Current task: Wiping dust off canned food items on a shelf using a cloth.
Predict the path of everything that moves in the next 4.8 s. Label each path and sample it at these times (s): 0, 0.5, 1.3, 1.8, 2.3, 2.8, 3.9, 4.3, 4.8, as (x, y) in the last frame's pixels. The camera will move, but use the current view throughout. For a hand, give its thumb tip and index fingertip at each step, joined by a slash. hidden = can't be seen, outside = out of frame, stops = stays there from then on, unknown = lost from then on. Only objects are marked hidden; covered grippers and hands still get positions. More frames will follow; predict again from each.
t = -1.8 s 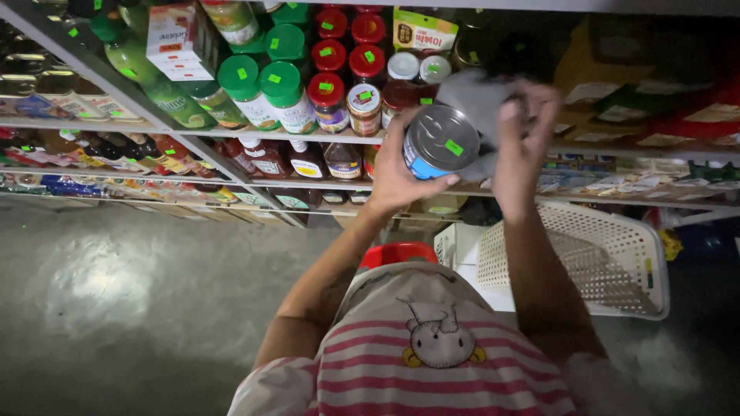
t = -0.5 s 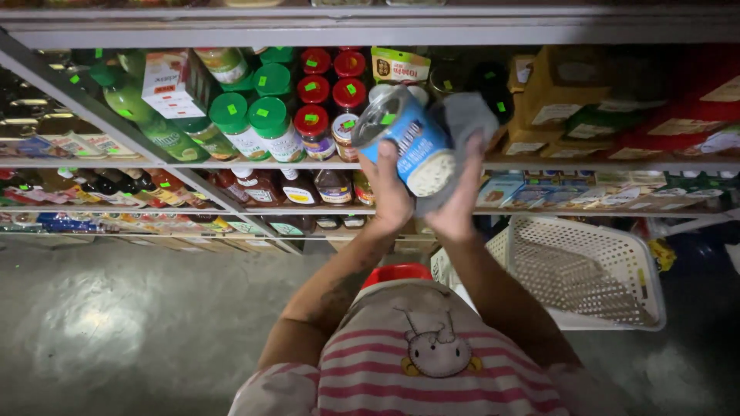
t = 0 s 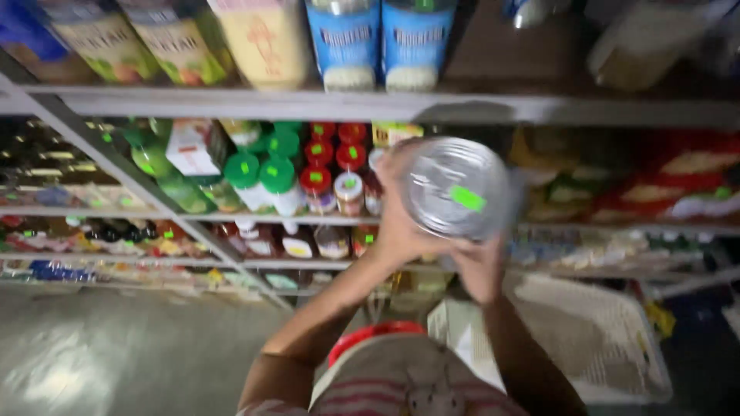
blue Progresso soup can: (456, 191) outside outside outside outside hidden hidden hidden hidden
blue Progresso soup can: hidden hidden outside outside outside outside (388, 211) stops
gray cloth: (509, 208) outside outside outside outside (630, 8) (424, 196) (432, 181) (413, 231)
left hand: (473, 249)/(415, 135) outside outside outside outside (613, 4)/outside (403, 240)/(370, 188) (409, 245)/(371, 192) (368, 198)/(359, 190)
right hand: (466, 237)/(483, 214) outside outside outside outside outside (408, 230)/(402, 225) (412, 189)/(411, 189) (402, 186)/(392, 178)

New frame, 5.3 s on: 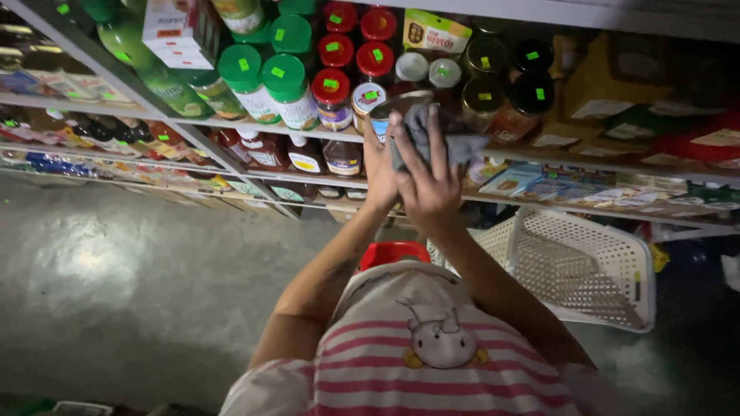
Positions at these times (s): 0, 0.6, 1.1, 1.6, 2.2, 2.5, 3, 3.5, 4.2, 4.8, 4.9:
blue Progresso soup can: (399, 125) (399, 126) (421, 132) (426, 141) (429, 139) (408, 124) (438, 127) (428, 140) (400, 111) (420, 126) (422, 133)
gray cloth: (437, 141) (434, 132) (446, 171) (458, 191) (466, 189) (441, 141) (456, 184) (469, 192) (435, 190) (483, 105) (476, 108)
left hand: (397, 119)/(370, 111) (406, 117)/(386, 108) (424, 116)/(387, 87) (413, 116)/(395, 93) (424, 127)/(419, 87) (437, 106)/(385, 90) (435, 118)/(405, 68) (431, 154)/(415, 87) (392, 116)/(368, 91) (449, 161)/(422, 90) (449, 171)/(425, 98)
right hand: (405, 155)/(400, 123) (411, 145)/(416, 111) (461, 118)/(447, 107) (453, 126)/(454, 100) (463, 118)/(436, 105) (431, 142)/(453, 98) (483, 113)/(465, 95) (470, 122)/(435, 110) (429, 152)/(421, 146) (434, 144)/(431, 121) (430, 148)/(424, 126)

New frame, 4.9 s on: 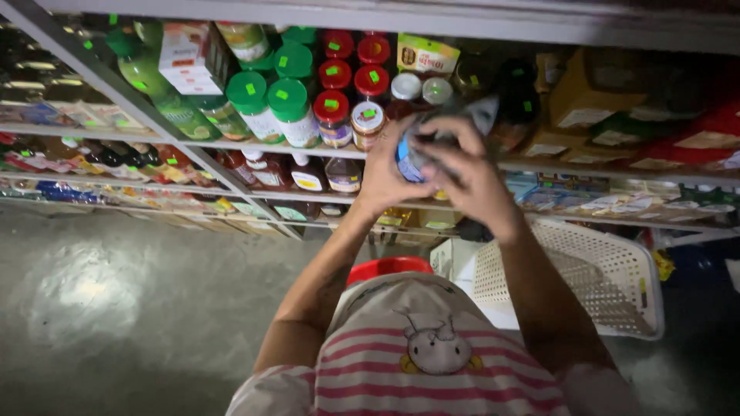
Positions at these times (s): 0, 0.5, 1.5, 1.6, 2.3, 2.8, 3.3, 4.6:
blue Progresso soup can: (416, 150) (409, 141) (421, 146) (420, 140) (424, 137) outside outside outside
gray cloth: (462, 125) (446, 139) (455, 139) (451, 176) (443, 195) (674, 61) outside outside
left hand: (442, 184)/(417, 118) (439, 164)/(406, 103) (417, 119)/(400, 103) (408, 121)/(391, 91) (424, 166)/(392, 91) (662, 120)/outside outside outside
right hand: (422, 162)/(415, 142) (446, 136)/(441, 123) (460, 116)/(448, 114) (464, 115)/(449, 111) (463, 123)/(430, 128) (553, 86)/(620, 53) outside outside

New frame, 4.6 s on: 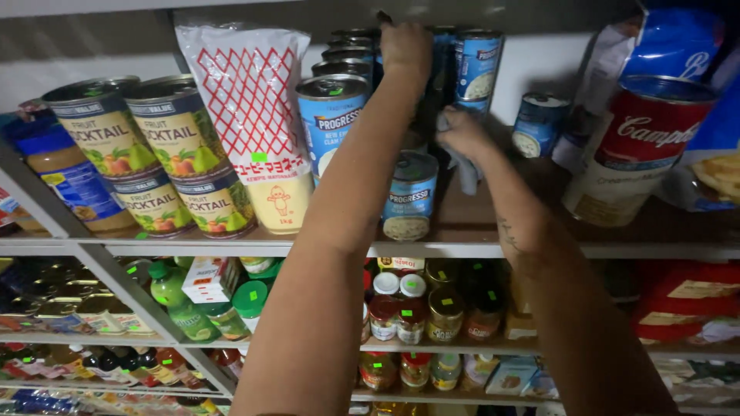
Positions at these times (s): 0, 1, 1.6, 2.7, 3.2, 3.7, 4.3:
blue Progresso soup can: (539, 126) (520, 126) (505, 144) (391, 349) (368, 343) (364, 353) (362, 345)
gray cloth: (461, 159) (513, 115) (526, 154) (405, 330) (412, 383) (387, 344) (388, 341)
left hand: (425, 58)/(423, 52) (522, 140)/(505, 136) (510, 150)/(484, 127) (409, 371)/(382, 324) (393, 367)/(356, 323) (369, 336)/(360, 322) (367, 329)/(345, 324)
right hand: (440, 138)/(441, 133) (508, 124)/(523, 104) (504, 114)/(542, 109) (395, 336)/(401, 320) (390, 361)/(385, 352) (379, 342)/(375, 322) (376, 347)/(380, 317)

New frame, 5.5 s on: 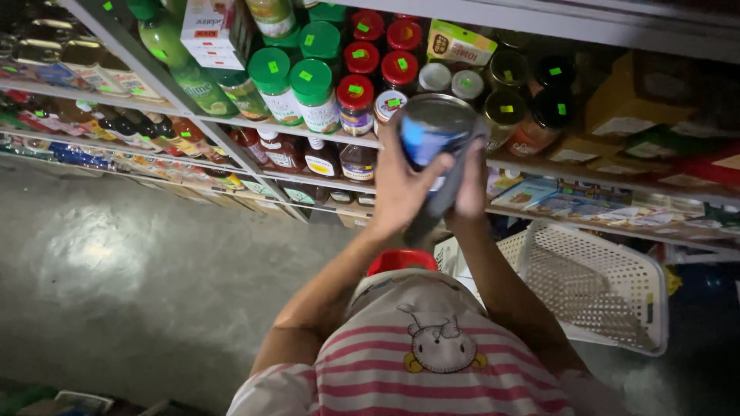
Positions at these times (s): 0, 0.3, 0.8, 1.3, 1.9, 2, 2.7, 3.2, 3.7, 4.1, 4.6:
blue Progresso soup can: (437, 139) (423, 160) (417, 143) (447, 157) (442, 165) (442, 165) (437, 159) (422, 160) (430, 137) (429, 155) (395, 127)
gray cloth: (443, 196) (456, 156) (448, 145) (459, 213) (465, 208) (465, 219) (463, 211) (441, 180) (454, 180) (466, 201) (443, 180)
left hand: (449, 147)/(400, 107) (431, 142)/(412, 123) (437, 134)/(394, 112) (436, 129)/(413, 107) (440, 150)/(415, 113) (434, 152)/(420, 114) (429, 151)/(421, 116) (437, 147)/(409, 127) (449, 129)/(399, 95) (426, 164)/(410, 117) (347, 109)/(381, 99)
right hand: (461, 144)/(446, 126) (447, 159)/(459, 122) (438, 162)/(458, 131) (485, 138)/(449, 124) (489, 140)/(473, 126) (484, 151)/(469, 139) (476, 129)/(440, 128) (448, 166)/(458, 113) (475, 130)/(461, 119) (472, 124)/(470, 120) (455, 167)/(461, 158)

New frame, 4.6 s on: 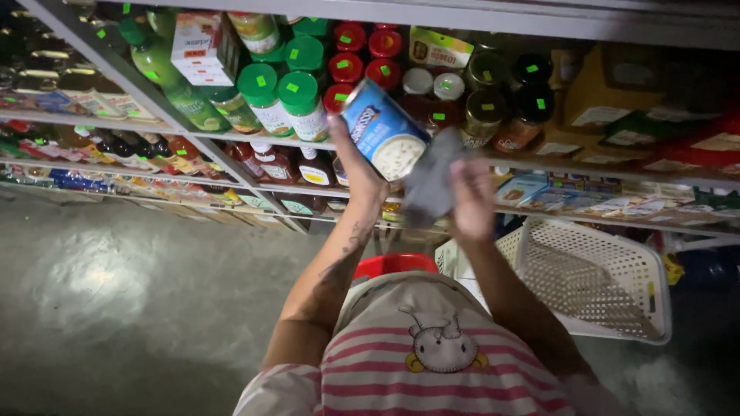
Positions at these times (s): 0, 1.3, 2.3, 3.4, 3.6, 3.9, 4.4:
blue Progresso soup can: (384, 129) (428, 157) (418, 150) (418, 130) (427, 147) (442, 125) (428, 134)
gray cloth: (434, 179) (435, 140) (448, 119) (455, 132) (465, 139) (442, 193) (436, 197)
left hand: (337, 114)/(369, 103) (454, 196)/(421, 131) (412, 130)/(393, 110) (453, 139)/(392, 97) (432, 140)/(410, 104) (439, 121)/(401, 76) (414, 128)/(403, 89)
right hand: (445, 167)/(450, 157) (438, 156)/(432, 146) (440, 102)/(439, 96) (459, 141)/(461, 124) (461, 107)/(440, 102) (485, 105)/(448, 103) (470, 152)/(477, 119)

